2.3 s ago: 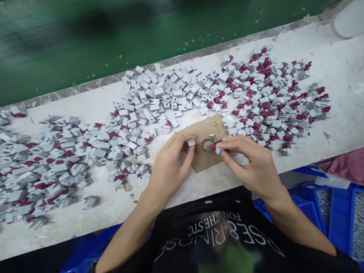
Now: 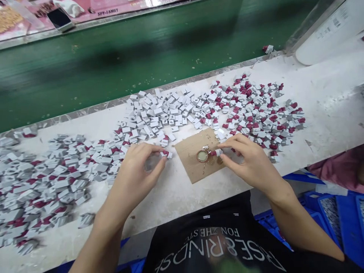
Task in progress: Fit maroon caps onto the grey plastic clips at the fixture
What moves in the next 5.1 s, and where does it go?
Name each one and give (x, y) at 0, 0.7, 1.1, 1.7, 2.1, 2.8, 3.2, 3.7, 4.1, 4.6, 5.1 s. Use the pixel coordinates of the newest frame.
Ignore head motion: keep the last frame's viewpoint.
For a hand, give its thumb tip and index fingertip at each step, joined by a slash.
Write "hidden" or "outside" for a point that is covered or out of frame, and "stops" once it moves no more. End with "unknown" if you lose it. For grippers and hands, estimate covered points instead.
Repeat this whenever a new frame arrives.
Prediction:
grey clip with maroon cap: (216, 152) (217, 154) (217, 154) (216, 159) (211, 164) stops
grey clip with maroon cap: (268, 49) (268, 49) (268, 49) (268, 49) (268, 49) (268, 49) (268, 49) (268, 49) (268, 49) (172, 73) (170, 85)
small grey plastic clip: hidden hidden hidden hidden hidden hidden (172, 137) (177, 129) (173, 124) (166, 113) (156, 107)
left hand: (163, 156)/(164, 155) (192, 168)/(191, 159) (190, 171)/(189, 161) (190, 171)/(189, 160) (189, 170)/(188, 161) (170, 141)/(171, 135) (173, 139)/(174, 135) (178, 130)/(178, 131) (179, 123)/(178, 124) (169, 112)/(172, 115) (161, 108)/(160, 108)
right hand: (224, 154)/(216, 150) (229, 144)/(225, 139) (231, 139)/(227, 136) (218, 163)/(217, 159) (221, 159)/(224, 160) (226, 140)/(227, 142) (229, 137)/(229, 138) (234, 125)/(227, 123) (225, 122)/(221, 120) (174, 76)/(174, 78) (169, 93)/(176, 87)

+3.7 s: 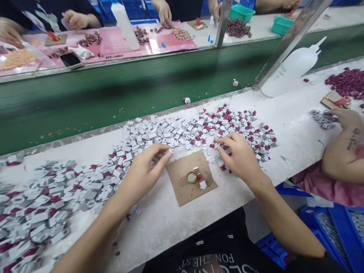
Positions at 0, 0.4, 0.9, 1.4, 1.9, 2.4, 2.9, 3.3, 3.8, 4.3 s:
grey clip with maroon cap: (187, 100) (187, 100) (163, 104) (143, 118) (169, 181) (176, 190) (181, 188) (183, 170) (178, 164) (180, 152)
small grey plastic clip: (170, 152) (165, 148) (153, 140) (142, 135) (164, 144) (171, 150) (173, 155) (180, 158) (181, 159) (178, 153)
left hand: (171, 153)/(171, 153) (172, 148)/(171, 147) (164, 138)/(166, 140) (157, 136)/(156, 134) (173, 145)/(171, 141) (180, 151)/(179, 148) (182, 156)/(181, 151) (189, 159)/(190, 154) (193, 160)/(193, 155) (191, 158)/(191, 153)
right hand: (220, 145)/(215, 144) (213, 143)/(210, 142) (168, 106)/(168, 108) (164, 123)/(170, 118) (202, 171)/(204, 167) (199, 181)/(202, 180) (198, 179)/(199, 180) (205, 159)/(205, 160) (198, 154)/(199, 156) (191, 149)/(193, 155)

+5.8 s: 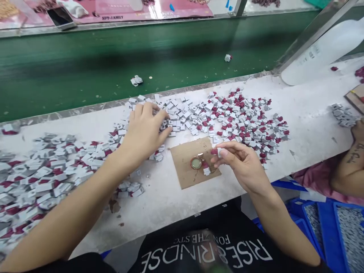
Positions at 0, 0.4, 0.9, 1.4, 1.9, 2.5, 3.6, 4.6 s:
grey clip with maroon cap: (217, 152) (216, 165) (213, 166) (203, 170) (200, 170) (201, 163) (125, 80) (24, 87)
small grey plastic clip: hidden hidden hidden (174, 146) (179, 157) (193, 155) hidden (16, 88)
grey clip with maroon cap: (228, 58) (228, 58) (228, 58) (228, 58) (228, 58) (228, 58) (228, 58) (198, 103)
left hand: (168, 127)/(168, 121) (169, 131)/(171, 126) (167, 134)/(172, 132) (178, 147)/(176, 141) (187, 158)/(184, 153) (204, 156)/(199, 149) (157, 102)/(157, 99) (196, 106)/(196, 105)
right hand: (218, 149)/(216, 149) (218, 157)/(216, 156) (216, 163)/(217, 158) (207, 165)/(206, 164) (204, 166)/(204, 164) (213, 150)/(209, 149) (186, 106)/(189, 107) (206, 125)/(211, 113)

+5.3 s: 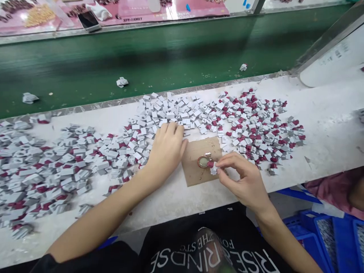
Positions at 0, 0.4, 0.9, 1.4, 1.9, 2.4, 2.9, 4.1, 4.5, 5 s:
grey clip with maroon cap: (213, 165) (212, 169) (213, 167) (217, 152) (230, 145) (235, 144) (248, 140) (222, 147) (123, 78) (107, 80)
small grey plastic clip: hidden hidden (178, 136) (181, 137) (185, 140) (200, 141) (217, 143) (209, 146) (160, 128) (98, 105)
grey clip with maroon cap: (243, 67) (243, 67) (243, 67) (243, 67) (243, 67) (243, 67) (243, 67) (243, 67) (243, 67) (152, 72)
left hand: (183, 138)/(184, 135) (184, 138)/(185, 138) (185, 139)/(169, 140) unknown
right hand: (219, 167)/(216, 169) (215, 167)/(212, 170) (216, 164)/(214, 166) (216, 157)/(213, 159) (223, 149)/(223, 149) (225, 146)/(225, 147) (227, 146)/(228, 146) (209, 150)/(209, 149) (163, 90)/(159, 85) (159, 84)/(153, 87)

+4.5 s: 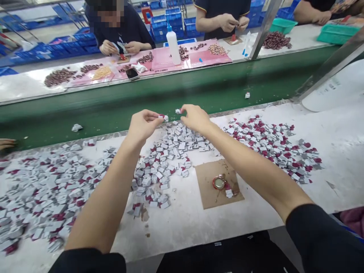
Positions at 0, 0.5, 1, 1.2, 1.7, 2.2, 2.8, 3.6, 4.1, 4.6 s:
grey clip with maroon cap: (164, 118) (148, 116) (131, 127) stops
small grey plastic clip: (197, 156) (160, 142) (128, 131) stops
grey clip with maroon cap: (179, 111) (182, 110) (247, 168) (243, 180) (234, 182) (237, 180) (248, 186) (231, 183) stops
grey plastic clip piece: (247, 96) (247, 96) (247, 96) (247, 96) (247, 96) (247, 96) (228, 100) hidden hidden hidden
left hand: (164, 122)/(160, 119) (153, 120)/(147, 118) (181, 128)/(179, 123) (196, 142)/(196, 136) (192, 144)/(191, 140) (199, 118)/(198, 112) (228, 107)/(230, 107) (189, 144)/(192, 140) (193, 145)/(193, 145) (208, 165)/(205, 160)
right hand: (184, 119)/(181, 115) (181, 115)/(176, 117) (246, 169)/(245, 165) (243, 182)/(241, 181) (234, 184)/(236, 183) (234, 185)/(235, 181) (250, 189)/(247, 188) (237, 187)/(234, 187) (236, 187)/(233, 188) (233, 186)/(230, 187)

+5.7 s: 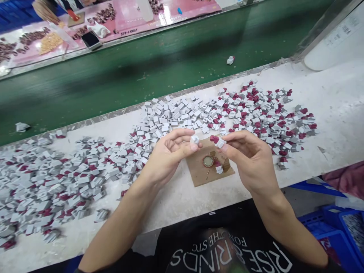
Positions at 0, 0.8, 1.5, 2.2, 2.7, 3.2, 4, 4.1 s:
grey clip with maroon cap: hidden hidden (141, 84) (153, 78) (133, 86) stops
small grey plastic clip: (195, 140) (200, 138) hidden hidden (128, 88) stops
grey clip with maroon cap: (230, 60) (230, 60) (230, 60) (177, 70) (214, 154) (212, 165) (223, 152) (223, 151)
small grey plastic clip: hidden hidden hidden hidden hidden (173, 108) (200, 149) (205, 151)
left hand: (203, 146)/(193, 135) (212, 147)/(207, 141) (168, 104)/(162, 100) (165, 88)/(160, 84) (171, 120)/(176, 111) (176, 114)/(180, 108) (209, 156)/(202, 150) (216, 157)/(209, 152)
right hand: (221, 143)/(222, 141) (215, 143)/(215, 141) (195, 89)/(192, 82) (188, 80)/(185, 73) (223, 157)/(221, 154) (220, 165)/(217, 164) (226, 154)/(228, 151) (227, 152)/(228, 149)

